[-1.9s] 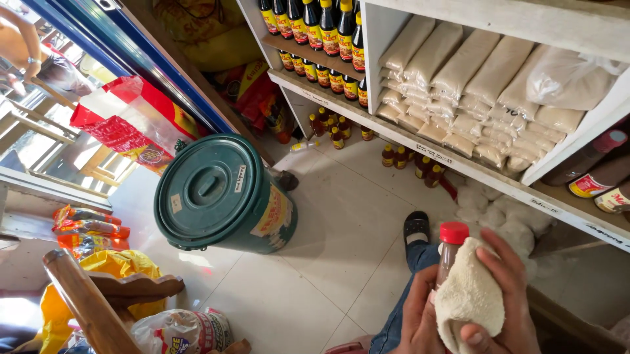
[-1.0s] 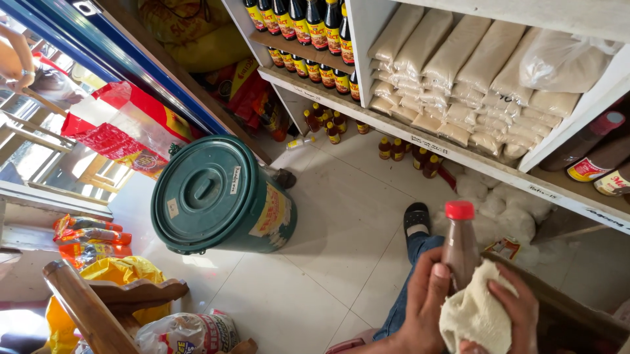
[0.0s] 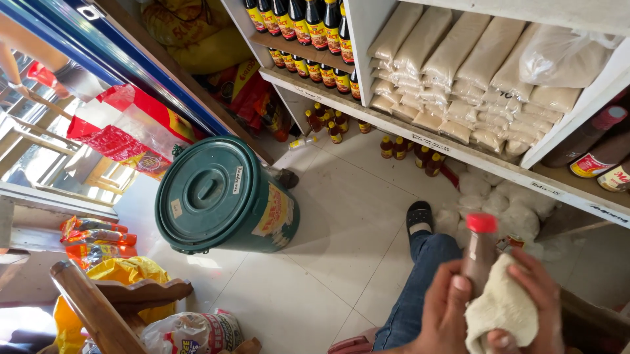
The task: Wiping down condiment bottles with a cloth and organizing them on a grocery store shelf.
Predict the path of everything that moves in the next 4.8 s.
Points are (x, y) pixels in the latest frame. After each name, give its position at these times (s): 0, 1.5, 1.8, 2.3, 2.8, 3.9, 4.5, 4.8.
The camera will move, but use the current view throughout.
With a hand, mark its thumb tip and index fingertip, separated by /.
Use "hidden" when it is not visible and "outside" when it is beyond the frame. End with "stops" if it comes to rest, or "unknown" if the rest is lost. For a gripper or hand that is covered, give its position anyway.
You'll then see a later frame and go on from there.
cream wiping cloth: (503, 310) (608, 337) outside outside outside outside outside outside
brown sauce bottle with red cap: (478, 275) (585, 284) outside outside outside outside stops
left hand: (461, 280)/(477, 271) (612, 309)/(609, 267) outside outside outside outside/(543, 341) (537, 251)/(549, 264) (523, 255)/(549, 285)
right hand: (490, 330)/(514, 269) (587, 314)/(624, 291) outside outside outside outside outside/(619, 332) (519, 353)/(566, 331)

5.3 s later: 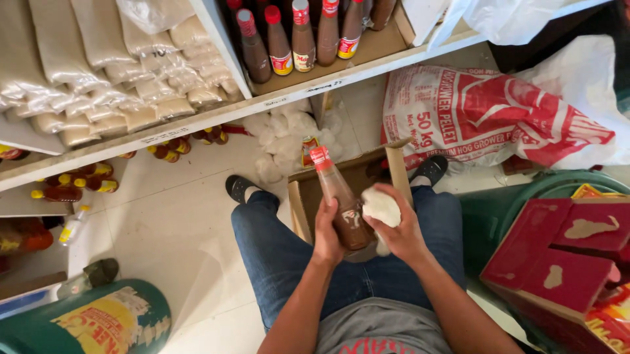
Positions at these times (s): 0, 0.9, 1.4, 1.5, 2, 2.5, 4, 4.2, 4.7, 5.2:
cream wiping cloth: (381, 211) (357, 218) (448, 204) (474, 200) (500, 213) (565, 252) (614, 266) (597, 236) (392, 193) (250, 304)
brown sauce bottle with yellow cap and red seal: (342, 204) (345, 190) (435, 195) (455, 203) (478, 206) (555, 225) (578, 216) (536, 211) (364, 191) (177, 288)
left hand: (332, 198)/(334, 186) (331, 195)/(358, 196) (427, 183)/(442, 192) (448, 190)/(458, 193) (466, 195)/(479, 206) (548, 213)/(554, 219) (565, 211)/(568, 208) (518, 206)/(537, 215) (348, 200)/(370, 177) (148, 319)/(181, 275)
right hand: (363, 216)/(374, 186) (345, 242)/(351, 209) (425, 212)/(460, 184) (455, 204)/(495, 175) (484, 220)/(530, 188) (544, 260)/(602, 242) (581, 267)/outside (567, 241)/outside (384, 219)/(397, 154) (267, 329)/(220, 285)

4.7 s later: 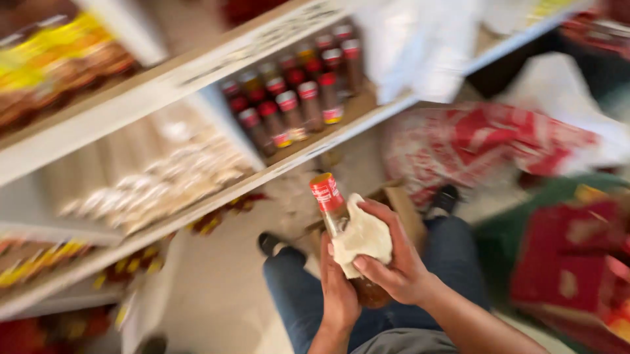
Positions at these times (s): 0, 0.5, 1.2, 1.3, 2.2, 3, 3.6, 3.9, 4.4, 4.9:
cream wiping cloth: (362, 239) (257, 353) (208, 337) (219, 339) (280, 351) (302, 332) (329, 298) (346, 271) (352, 260) (350, 262)
brown sauce bottle with yellow cap and red seal: (345, 239) (198, 346) (224, 350) outside outside (214, 345) outside (220, 334) (225, 333) (236, 330)
left hand: (331, 249)/(349, 226) outside/(201, 335) outside/(209, 337) outside outside/(200, 337) (204, 349)/(204, 324) (220, 344)/(183, 332) (229, 324)/(194, 310) (230, 330)/(201, 312) (243, 325)/(210, 308)
right hand: (359, 262)/(361, 206) outside/(230, 339) outside/(184, 296) outside/(198, 305) outside/(276, 353) (296, 349)/(284, 329) (320, 302)/(310, 275) (344, 274)/(332, 256) (353, 264)/(338, 245) (350, 260)/(339, 248)

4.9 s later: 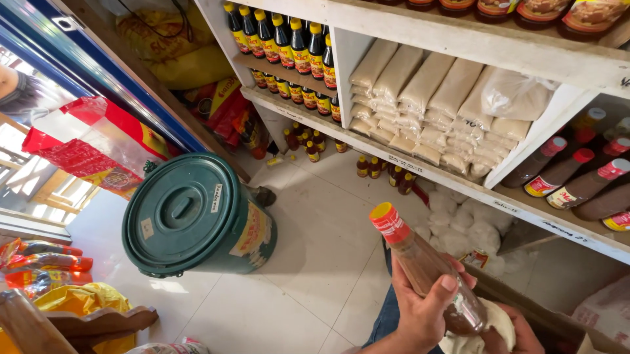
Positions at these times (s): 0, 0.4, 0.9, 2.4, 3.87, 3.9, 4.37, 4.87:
cream wiping cloth: (482, 331) (484, 336) (477, 334) (486, 333) (582, 329) (590, 331) outside (587, 327)
brown sauce bottle with yellow cap and red seal: (431, 272) (437, 273) (431, 269) (435, 274) (534, 335) (539, 338) outside (529, 352)
left hand: (450, 279)/(423, 238) (456, 279)/(428, 236) (448, 275)/(425, 238) (450, 278)/(428, 236) outside/(503, 314) outside/(502, 313) outside outside/(505, 331)
right hand: (486, 331)/(485, 311) (491, 332)/(485, 312) (478, 333)/(481, 310) (479, 335)/(480, 312) (544, 322)/(596, 282) (550, 321)/(607, 287) outside/(596, 287) outside/(602, 312)

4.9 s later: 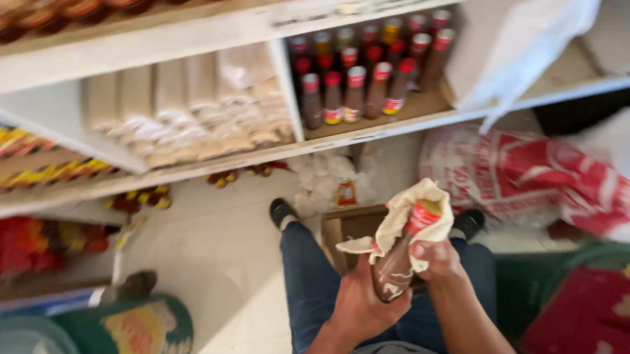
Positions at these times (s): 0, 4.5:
cream wiping cloth: (408, 218) (559, 285)
brown sauce bottle with yellow cap and red seal: (402, 256) (445, 291)
left hand: (406, 298)/(381, 252) (426, 320)/(438, 283)
right hand: (421, 250)/(412, 197) (512, 278)/(552, 259)

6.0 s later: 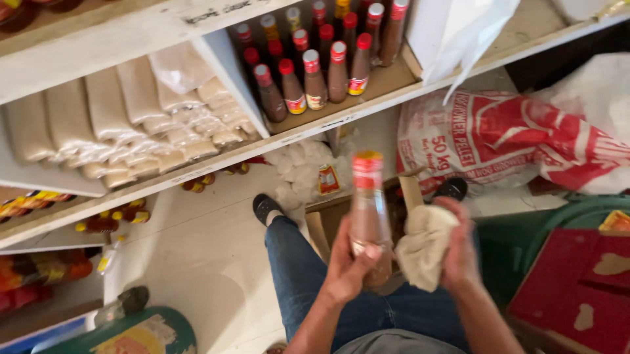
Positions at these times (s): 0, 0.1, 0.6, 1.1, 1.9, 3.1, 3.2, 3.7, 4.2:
cream wiping cloth: (425, 246) (399, 265) (402, 287) (405, 280) (417, 263) (402, 237) (399, 261) (400, 223) (405, 211)
brown sauce bottle with yellow cap and red seal: (370, 221) (362, 215) (372, 241) (369, 240) (382, 211) (379, 231) (370, 220) (383, 244) (393, 246)
left hand: (380, 255)/(372, 215) (375, 246)/(358, 203) (405, 261)/(378, 220) (404, 256)/(376, 220) (361, 206)/(381, 197) (358, 224)/(373, 205) (350, 220)/(360, 202) (364, 221)/(378, 206) (372, 229)/(380, 212)
right hand: (458, 225)/(439, 203) (427, 227)/(403, 223) (408, 251)/(388, 238) (409, 248)/(390, 236) (392, 281)/(400, 272) (387, 251)/(399, 223) (385, 275)/(396, 246) (383, 232)/(393, 207) (387, 220)/(397, 193)

